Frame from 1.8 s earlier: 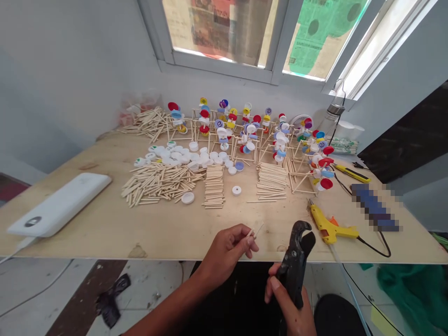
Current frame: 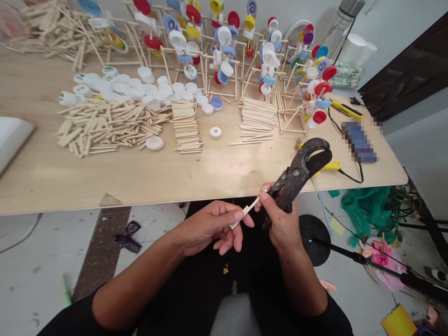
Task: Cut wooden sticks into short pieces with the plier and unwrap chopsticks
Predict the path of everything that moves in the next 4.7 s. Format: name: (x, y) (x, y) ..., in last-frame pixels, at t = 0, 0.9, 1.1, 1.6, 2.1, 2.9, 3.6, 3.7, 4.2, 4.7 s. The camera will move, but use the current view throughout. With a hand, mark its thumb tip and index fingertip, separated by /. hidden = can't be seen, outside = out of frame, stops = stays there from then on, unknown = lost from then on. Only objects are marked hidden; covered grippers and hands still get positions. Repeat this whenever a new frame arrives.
black cutting pliers: (294, 177) (291, 179) (278, 200) (256, 206) (253, 203) (250, 202) (247, 206) (247, 207) (245, 211) (244, 206)
long wooden stick: (248, 210) (244, 194) (236, 183) (253, 186) (253, 185) (250, 186) (251, 186) (251, 188) (250, 194) (249, 192)
short wooden stick: (243, 212) (236, 201) (226, 190) hidden hidden hidden hidden hidden hidden hidden
left hand: (249, 212)/(252, 228) (241, 204)/(240, 218) (229, 193)/(231, 207) (244, 194)/(236, 212) (245, 190)/(241, 205) (232, 191)/(237, 191) (234, 194)/(237, 198) (235, 195)/(241, 200) (237, 197)/(239, 212) unknown
right hand: (261, 191)/(263, 192) (262, 198)/(262, 194) (257, 218)/(256, 211) (244, 232)/(242, 223) (242, 227)/(244, 224) (240, 220)/(248, 230) (237, 229)/(241, 231) (237, 229)/(242, 230) (235, 229)/(241, 233) (234, 227)/(240, 233)

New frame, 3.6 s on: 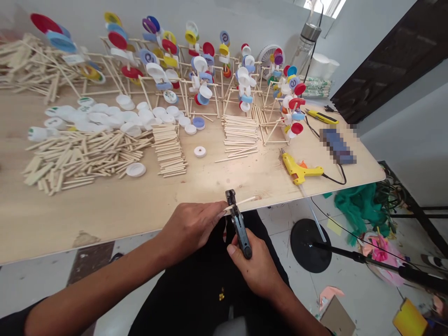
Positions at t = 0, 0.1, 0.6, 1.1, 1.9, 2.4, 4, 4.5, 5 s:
long wooden stick: (237, 203) (237, 206) (236, 212) (235, 210) (234, 208) stops
left hand: (220, 214)/(225, 217) (222, 215)/(229, 219) (223, 218)/(227, 232) unknown

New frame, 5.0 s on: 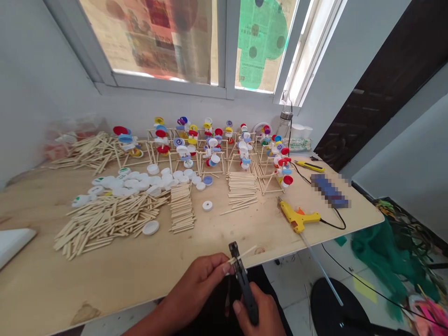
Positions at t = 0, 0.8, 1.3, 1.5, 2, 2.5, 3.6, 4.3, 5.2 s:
black cutting pliers: (242, 279) (243, 274) (242, 276) (242, 277) (240, 274) (241, 273) (249, 264) (297, 287) (303, 287)
long wooden stick: (239, 257) (241, 251) (241, 255) (241, 255) (240, 255) (240, 253) (206, 247) (274, 237) (262, 239)
left hand: (234, 262)/(229, 284) (233, 260)/(234, 273) (232, 263)/(232, 279) (233, 261)/(233, 279) (228, 264)/(229, 276) (233, 260)/(231, 276) (211, 250)/(211, 263) (270, 237)/(271, 238) (262, 239)/(258, 244)
right hand: (232, 302)/(238, 311) (236, 299)/(242, 310) (234, 307)/(239, 310) (235, 305)/(240, 312) (234, 304)/(238, 312) (234, 302)/(239, 306) (243, 282)/(249, 295) (275, 297)/(272, 298) (279, 291)/(277, 294)

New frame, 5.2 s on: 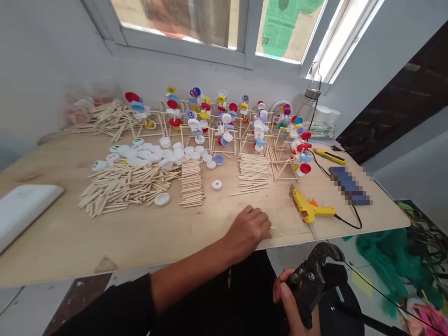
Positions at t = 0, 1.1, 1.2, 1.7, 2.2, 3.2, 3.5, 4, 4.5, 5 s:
black cutting pliers: (310, 283) (288, 276) (290, 276) (287, 274) (286, 272) (287, 280) (289, 283) (289, 292) (284, 284) (279, 271)
long wooden stick: (272, 228) (192, 209) (192, 209) (198, 219) (196, 209) hidden hidden hidden hidden hidden
left hand: (270, 227)/(265, 231) (188, 190)/(192, 186) (178, 194)/(183, 188) (194, 219)/(198, 220) (189, 207)/(193, 210) (190, 195)/(191, 199) (191, 201)/(191, 203) unknown
right hand: (283, 281)/(280, 283) (265, 285)/(262, 283) (266, 286)/(264, 284) (265, 284)/(263, 282) (264, 285)/(261, 283) (265, 293)/(261, 289) (266, 294)/(263, 293) (265, 310)/(262, 301) (262, 304)/(257, 297) (257, 289)/(253, 290)

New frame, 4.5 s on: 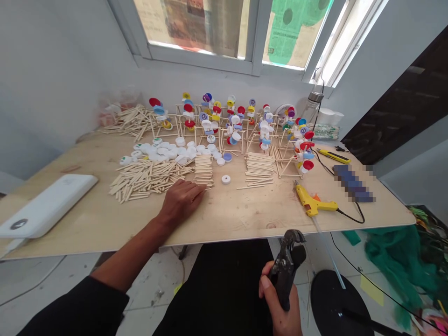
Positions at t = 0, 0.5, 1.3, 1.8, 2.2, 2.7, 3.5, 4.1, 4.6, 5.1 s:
black cutting pliers: (286, 264) (282, 253) (280, 245) (281, 247) (281, 247) (288, 243) (290, 220) (271, 217) (274, 226) (280, 228)
short wooden stick: hidden hidden hidden (218, 184) (224, 196) (234, 219) (233, 268) (232, 235) (227, 214) (222, 198)
white bottle cap with a hole: (226, 179) (226, 179) (226, 179) (226, 179) (224, 178) (247, 223) (265, 229) (246, 234) (184, 197) (186, 194)
left hand: (204, 191)/(206, 191) (189, 182)/(192, 177) (182, 180)/(186, 178) (218, 183)/(218, 179) (221, 182)/(219, 184) (244, 222)/(237, 230) (238, 268)/(237, 281) (248, 240)/(254, 228) (183, 199)/(181, 193) (225, 199)/(225, 206)
right hand: (266, 278)/(262, 276) (262, 265)/(258, 269) (261, 257)/(257, 260) (263, 258)/(258, 261) (263, 258)/(258, 261) (268, 252)/(263, 250) (270, 227)/(265, 225) (251, 231)/(247, 229) (257, 238)/(248, 234) (261, 239)/(253, 234)

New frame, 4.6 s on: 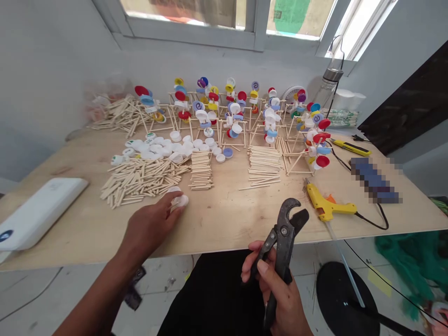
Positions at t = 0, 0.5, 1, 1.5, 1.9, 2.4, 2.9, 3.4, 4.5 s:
black cutting pliers: (283, 243) (291, 244) (295, 246) (292, 245) (306, 241) (303, 233) (307, 235) (312, 236) (310, 250)
short wooden stick: (227, 226) (223, 205) hidden hidden hidden (259, 256) (261, 257) (262, 257) (250, 245)
long wooden stick: (253, 188) (253, 188) (258, 187) (254, 194) (271, 218) (273, 239) (275, 240) (276, 240) (270, 229)
left hand: (180, 204)/(179, 196) (225, 206)/(226, 213) (246, 190)/(246, 191) (240, 198)/(242, 201) (260, 226)/(255, 232) (274, 248)/(265, 253) (272, 250)/(263, 258) (272, 249)/(262, 261) (260, 242)/(253, 249)
right hand: (263, 260)/(252, 250) (268, 260)/(259, 249) (273, 261)/(264, 252) (269, 258)/(262, 250) (277, 253)/(273, 243) (271, 245)/(270, 246) (273, 244)/(277, 237) (276, 242)/(277, 240) (284, 268)/(281, 252)

